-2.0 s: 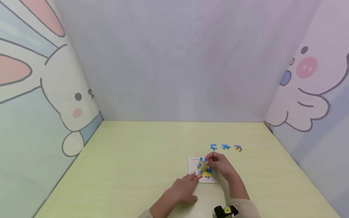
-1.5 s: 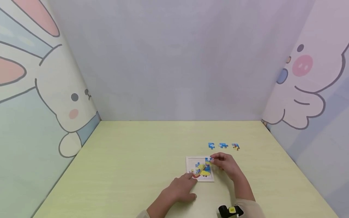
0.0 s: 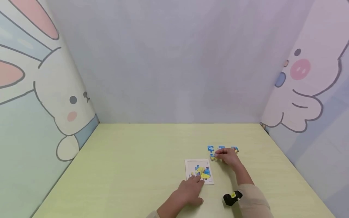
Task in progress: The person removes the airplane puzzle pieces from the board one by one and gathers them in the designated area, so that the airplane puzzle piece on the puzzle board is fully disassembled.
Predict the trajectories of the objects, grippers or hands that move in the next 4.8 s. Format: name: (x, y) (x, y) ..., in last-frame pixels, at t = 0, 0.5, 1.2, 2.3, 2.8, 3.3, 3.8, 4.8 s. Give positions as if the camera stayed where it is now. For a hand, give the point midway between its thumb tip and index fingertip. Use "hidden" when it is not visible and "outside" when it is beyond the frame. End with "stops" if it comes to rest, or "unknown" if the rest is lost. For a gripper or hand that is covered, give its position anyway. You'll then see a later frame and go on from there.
right hand: (217, 156) (215, 157) (216, 157) (209, 163) (203, 167) (200, 170) stops

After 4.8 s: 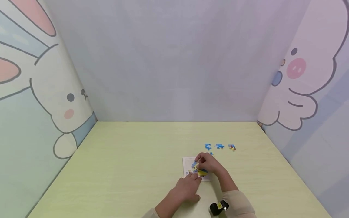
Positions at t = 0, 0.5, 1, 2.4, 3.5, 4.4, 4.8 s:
yellow and blue center puzzle piece: (196, 165) (198, 163) (204, 161) (221, 155) stops
left hand: (201, 191) (201, 191) (204, 192) (210, 194) stops
right hand: (197, 166) (201, 164) (206, 160) (225, 153) (225, 154) (223, 158) (222, 161)

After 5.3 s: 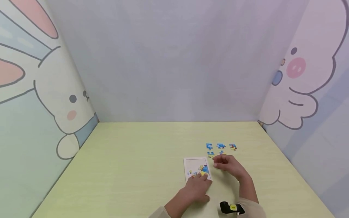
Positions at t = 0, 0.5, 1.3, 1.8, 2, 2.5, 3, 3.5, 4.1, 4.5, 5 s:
blue, yellow and red puzzle piece: (204, 168) (204, 168) (204, 168) (204, 168) (204, 168) (204, 165) (206, 163) (216, 164) (226, 163) (233, 161) (238, 159)
right hand: (215, 164) (208, 169) (207, 170) (208, 169) (208, 169) (209, 165) (211, 164) (220, 164) (230, 163) (237, 160) (244, 158)

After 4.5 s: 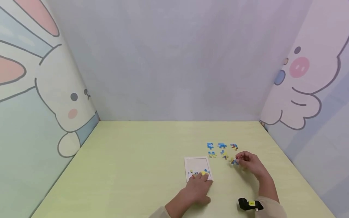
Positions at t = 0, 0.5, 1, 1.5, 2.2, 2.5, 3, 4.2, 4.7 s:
blue, yellow and red puzzle piece: (234, 161) (239, 159) (238, 155) stops
left hand: (213, 194) (213, 194) (212, 194) (212, 194) (213, 194) (211, 196) (207, 193) (205, 196) (209, 196)
right hand: (238, 160) (245, 158) (244, 154) (244, 155) (241, 155) (239, 157) (230, 158) (201, 163) (196, 165)

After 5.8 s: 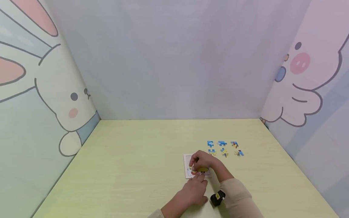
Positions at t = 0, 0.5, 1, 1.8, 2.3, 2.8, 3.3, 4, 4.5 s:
white and red corner puzzle piece: (192, 171) (192, 171) (192, 170) (191, 166) (193, 164) (200, 165) (210, 164) (217, 165) (216, 165)
right hand: (192, 170) (192, 171) (192, 171) (193, 165) (194, 161) (201, 162) (213, 162) (219, 162) (217, 164)

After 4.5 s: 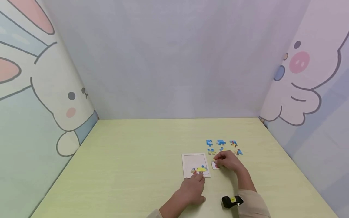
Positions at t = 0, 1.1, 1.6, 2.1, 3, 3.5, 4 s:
left hand: (205, 192) (208, 192) (212, 193) (213, 194) (210, 192) (212, 193) (214, 192)
right hand: (216, 163) (216, 159) (210, 160) (200, 164) (195, 172) stops

